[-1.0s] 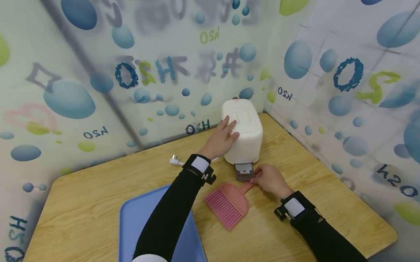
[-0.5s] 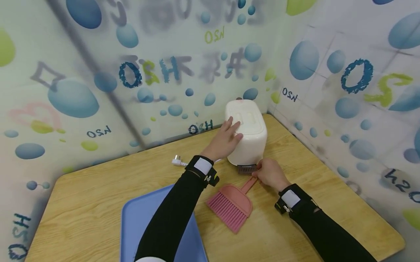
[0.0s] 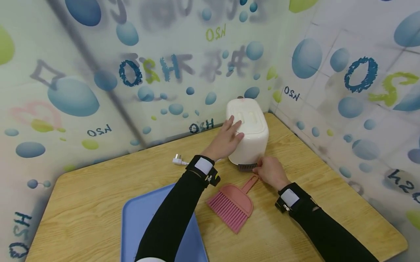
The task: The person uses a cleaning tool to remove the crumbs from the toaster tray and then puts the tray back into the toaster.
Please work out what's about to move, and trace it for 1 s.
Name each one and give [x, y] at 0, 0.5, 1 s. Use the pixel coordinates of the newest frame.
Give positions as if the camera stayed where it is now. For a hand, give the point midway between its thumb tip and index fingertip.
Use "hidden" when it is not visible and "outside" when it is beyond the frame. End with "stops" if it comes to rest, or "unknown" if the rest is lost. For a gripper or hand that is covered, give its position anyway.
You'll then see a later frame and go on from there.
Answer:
right hand: [260, 170] [261, 168] [265, 159]

